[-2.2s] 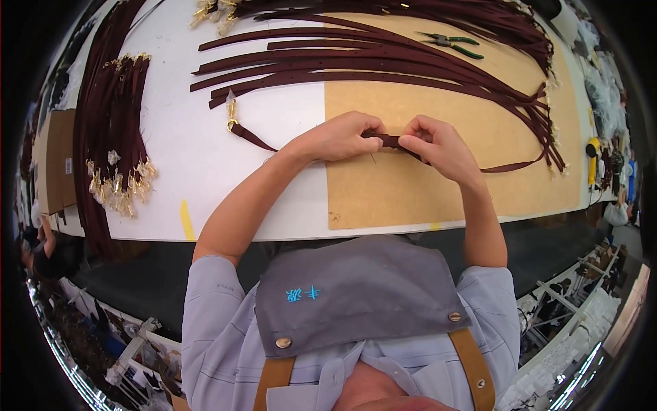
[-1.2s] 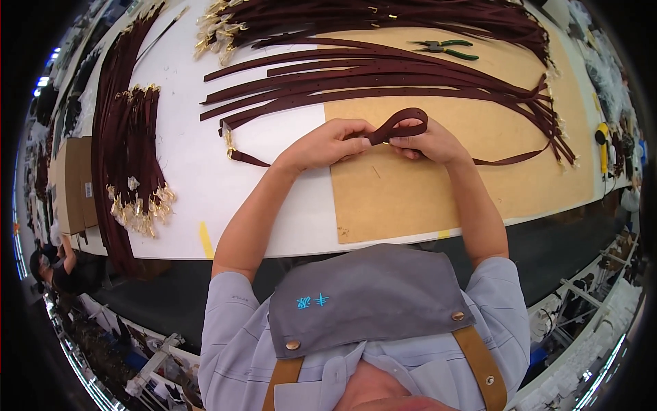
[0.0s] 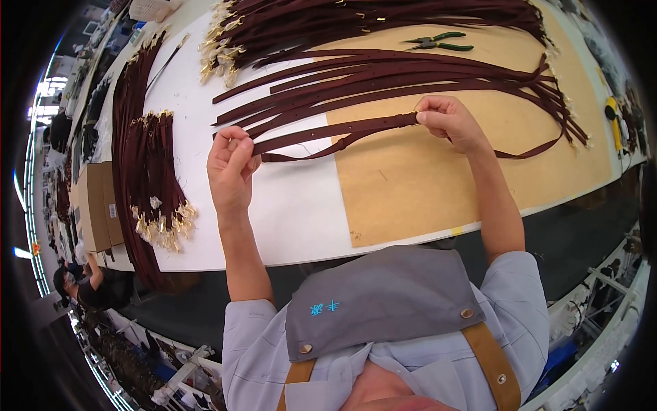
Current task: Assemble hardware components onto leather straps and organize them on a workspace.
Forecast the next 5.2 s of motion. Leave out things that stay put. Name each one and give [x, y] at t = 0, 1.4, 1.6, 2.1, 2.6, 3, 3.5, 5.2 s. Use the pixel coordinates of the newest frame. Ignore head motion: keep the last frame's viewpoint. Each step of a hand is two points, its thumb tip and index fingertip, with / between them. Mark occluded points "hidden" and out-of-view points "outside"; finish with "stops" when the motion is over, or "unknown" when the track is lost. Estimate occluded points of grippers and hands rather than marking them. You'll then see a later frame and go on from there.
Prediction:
burgundy leather strap with gold buckle and clasps: [407, 119] [421, 117] [420, 115] [429, 108] [399, 122] [383, 138] [383, 139] [431, 149]
green-handled pliers: [435, 42] [444, 38] [451, 23] [456, 115] [423, 112] [406, 125] [406, 131] [458, 51]
left hand: [243, 137]/[245, 132] [349, 148]/[350, 151] [347, 147]/[348, 153] [363, 138]/[361, 146] [351, 148]/[372, 137] [355, 152]/[376, 145] [362, 146]/[374, 144] [363, 154]/[371, 152]
right hand: [421, 114]/[424, 117] [461, 45]/[459, 34] [471, 37]/[471, 23] [438, 126]/[439, 127] [456, 114]/[440, 86] [443, 111]/[422, 85] [424, 124]/[430, 114] [387, 123]/[392, 118]

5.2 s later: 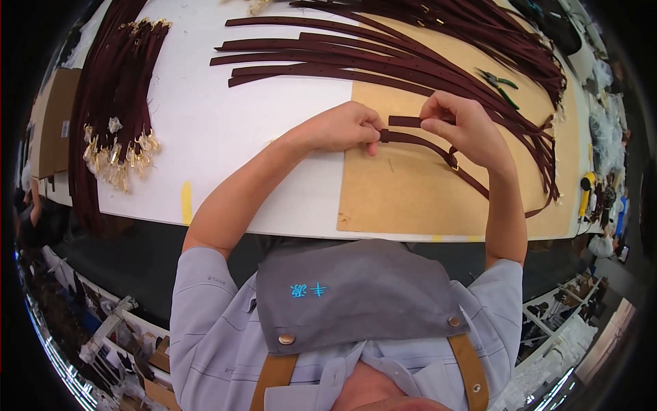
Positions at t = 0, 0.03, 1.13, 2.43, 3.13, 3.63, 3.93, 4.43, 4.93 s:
burgundy leather strap with gold buckle and clasps: [448, 157] [448, 158] [400, 144] [432, 194] [388, 144] [436, 112] [432, 99] [426, 102] [432, 107]
left hand: [376, 136]/[380, 137] [376, 137]/[381, 138] [377, 141]/[383, 143] [380, 142]/[385, 142] [374, 138]/[377, 135] [361, 131]/[366, 126] [363, 124]/[368, 121] [375, 125]/[373, 120] [377, 127]/[375, 126]
right hand: [421, 118]/[426, 115] [424, 125]/[428, 121] [413, 146]/[412, 140] [408, 145]/[411, 147] [398, 145]/[403, 146] [384, 136]/[387, 136] [385, 122]/[389, 120] [390, 121]/[395, 121] [389, 120]/[395, 121]

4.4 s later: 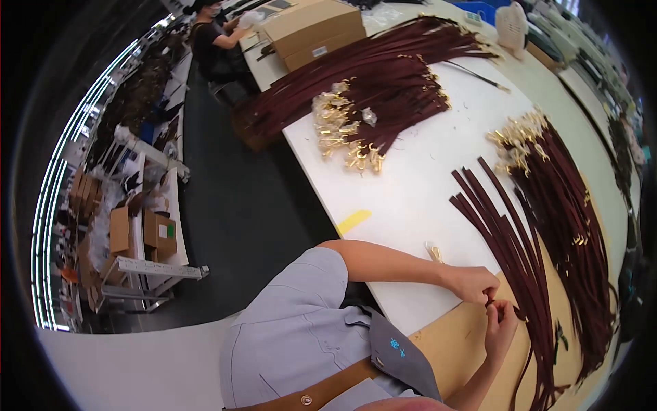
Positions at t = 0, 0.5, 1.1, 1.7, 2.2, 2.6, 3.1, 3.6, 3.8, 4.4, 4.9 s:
burgundy leather strap with gold buckle and clasps: [518, 313] [518, 319] [534, 348] [536, 350] [515, 324] [504, 313] [511, 321] [531, 313] [587, 299] hidden hidden
left hand: [484, 301]/[485, 297] [485, 303]/[484, 302] [527, 291]/[534, 304] [523, 289]/[514, 296] [512, 280]/[496, 272] [487, 247]/[475, 243] [472, 250]/[482, 240] [455, 153]/[462, 150] [541, 176]/[544, 164] [535, 220]/[542, 209] [548, 212]/[551, 205]
right hand: [492, 307]/[493, 309] [492, 306]/[493, 309] [522, 304]/[520, 304] [524, 304]/[522, 304] [532, 309]/[524, 306] [527, 313]/[512, 330] [509, 356]/[514, 360] outside unknown

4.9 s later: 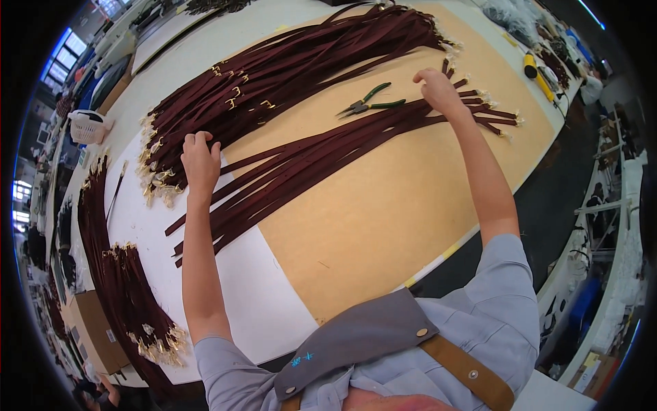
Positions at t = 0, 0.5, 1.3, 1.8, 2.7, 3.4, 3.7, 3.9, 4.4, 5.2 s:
long burgundy leather strap with clasp: hidden [377, 135] [368, 135] [367, 190] [385, 202] [376, 219] [394, 221] [401, 218] [399, 215] [437, 195]
short burgundy strap with gold buckle: hidden hidden hidden hidden hidden [207, 265] [251, 236] [251, 229] [233, 266] [255, 290]
left hand: [218, 143]/[211, 139] [307, 173]/[303, 167] [254, 224]/[255, 219] [265, 256]/[264, 251] [185, 255]/[185, 251] [186, 277]/[190, 271] [233, 240]/[236, 238] [233, 231]/[239, 232] [289, 220]/[277, 208] [309, 225]/[297, 211]
right hand: [422, 85]/[416, 81] [437, 111]/[434, 105] [510, 74]/[510, 68] [320, 228]/[316, 216] [294, 246]/[300, 246] [277, 211]/[280, 217] [296, 201]/[297, 206] [301, 197]/[303, 195] [295, 205]/[298, 202] [298, 216]/[300, 215]

